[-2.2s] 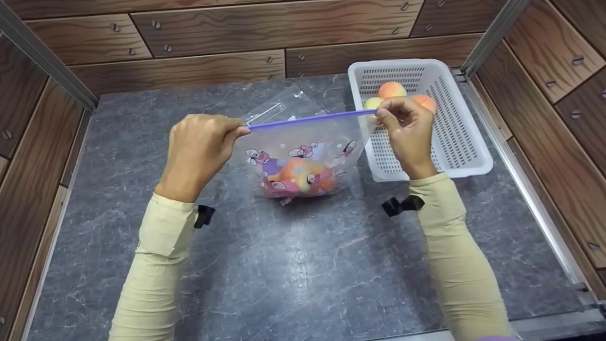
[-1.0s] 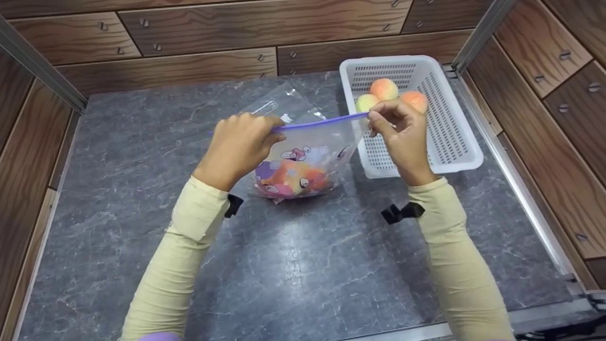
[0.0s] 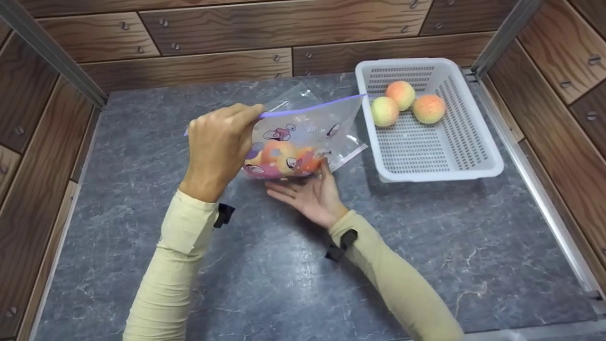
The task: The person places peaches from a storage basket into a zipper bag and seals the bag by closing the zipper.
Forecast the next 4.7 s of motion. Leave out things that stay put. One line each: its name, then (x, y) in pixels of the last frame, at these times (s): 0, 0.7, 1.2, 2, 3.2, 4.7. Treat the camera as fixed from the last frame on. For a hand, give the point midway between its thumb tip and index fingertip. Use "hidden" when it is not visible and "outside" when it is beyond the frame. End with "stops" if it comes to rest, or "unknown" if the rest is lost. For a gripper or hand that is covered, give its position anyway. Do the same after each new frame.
purple-zipper bag of peaches: (286, 142) (237, 140) (230, 152) (235, 161) (239, 163) (221, 160)
clear pink-zipper bag: (308, 106) (308, 106) (308, 106) (308, 106) (303, 129) (304, 141)
left hand: (272, 118) (222, 157) (218, 181) (238, 189) (267, 188) (301, 208)
right hand: (315, 165) (279, 141) unknown

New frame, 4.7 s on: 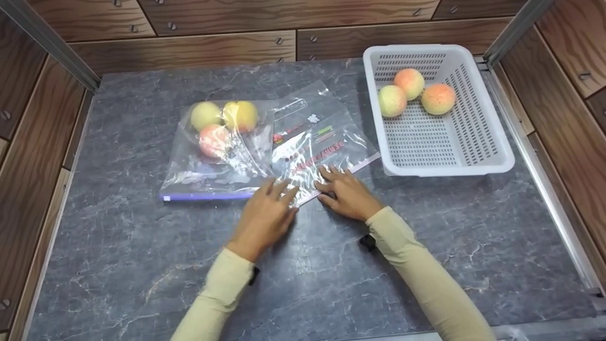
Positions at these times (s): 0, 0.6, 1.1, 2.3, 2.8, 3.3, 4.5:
clear pink-zipper bag: (315, 142) (318, 146) (317, 147) (303, 173) (303, 175) (305, 178) (303, 184)
left hand: (304, 201) (316, 204) (314, 202) (346, 193) (337, 175) (316, 171) (294, 174)
right hand: (325, 195) (329, 200) (340, 203) (339, 170) (338, 174) (345, 170) (360, 167)

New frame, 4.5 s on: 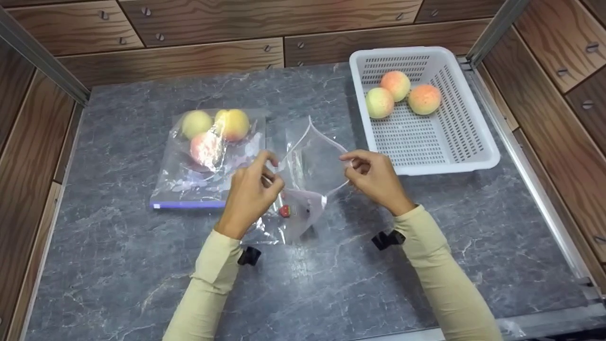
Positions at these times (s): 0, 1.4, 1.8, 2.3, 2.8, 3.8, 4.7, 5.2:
pale yellow peach: (380, 102) (380, 102) (378, 102) (385, 95) (368, 81) (315, 151) (315, 176) hidden
left hand: (286, 179) (310, 175) (310, 174) (309, 175) (313, 175) (312, 178) (315, 175) (323, 176)
right hand: (351, 169) (378, 99) (377, 109) (387, 104) (375, 90) (328, 152) (321, 179) (320, 183)

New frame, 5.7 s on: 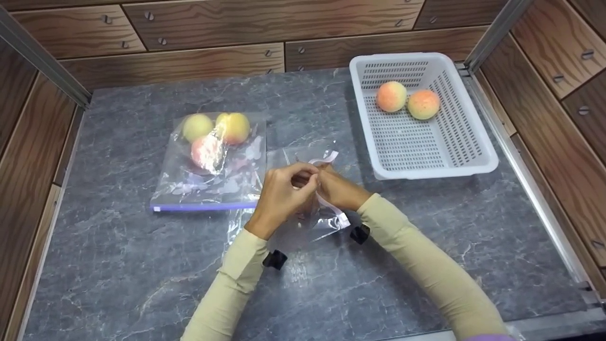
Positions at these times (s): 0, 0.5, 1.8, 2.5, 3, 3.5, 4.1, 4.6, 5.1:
orange-yellow peach: (423, 104) (423, 104) (421, 103) (424, 107) (423, 113) (431, 86) (365, 123) (325, 176) (318, 196)
left hand: (325, 180) (321, 181) (315, 184) stops
right hand: (314, 186) (311, 192) (422, 89) (426, 110) (425, 115) (431, 88) (374, 124) (335, 172) (326, 193)

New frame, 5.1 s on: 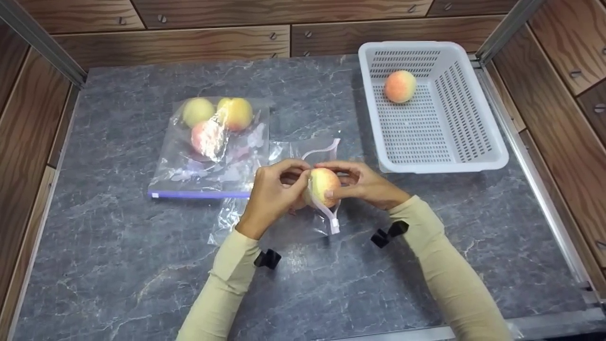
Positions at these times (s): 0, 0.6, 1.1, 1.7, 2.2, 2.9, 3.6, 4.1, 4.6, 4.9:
orange-yellow peach: (322, 188) (317, 198) (313, 200) stops
red-blushed peach: (400, 86) (400, 86) (400, 86) (400, 86) (399, 86) (399, 86) (402, 94) (404, 77) (383, 92) (356, 129)
right hand: (330, 185) (330, 199) (324, 200) (333, 189) (391, 88) (402, 74) (400, 98) (402, 83) (388, 95) (368, 132)

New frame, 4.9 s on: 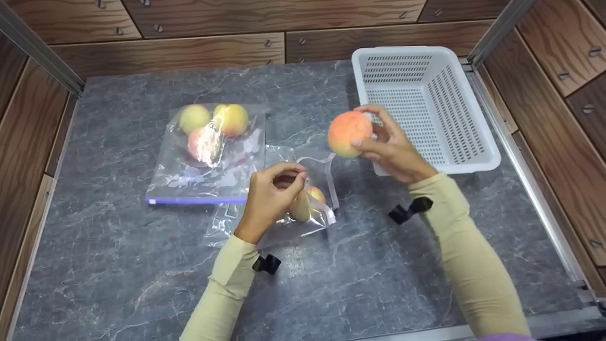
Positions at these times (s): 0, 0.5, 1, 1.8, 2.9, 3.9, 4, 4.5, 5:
clear pink-zipper bag: (282, 195) (282, 196) (283, 195) (284, 196) (283, 195) (285, 193) (287, 193) (303, 184) (314, 178)
pale yellow peach: hidden hidden hidden hidden hidden hidden hidden (282, 204) (304, 203)
orange-yellow peach: (307, 203) (307, 203) (307, 203) (307, 203) (307, 203) (302, 197) (303, 197) (307, 179) (309, 174)
red-blushed peach: (349, 134) (327, 178) (320, 175) (315, 170) (300, 162) hidden hidden hidden hidden
left hand: (314, 179) (314, 177) (319, 175) (323, 171) (326, 170) (318, 163) (317, 162) (309, 151) (311, 149)
right hand: (362, 136) (340, 178) (330, 179) (327, 176) (323, 170) (330, 192) (329, 197) (345, 172) (360, 147)

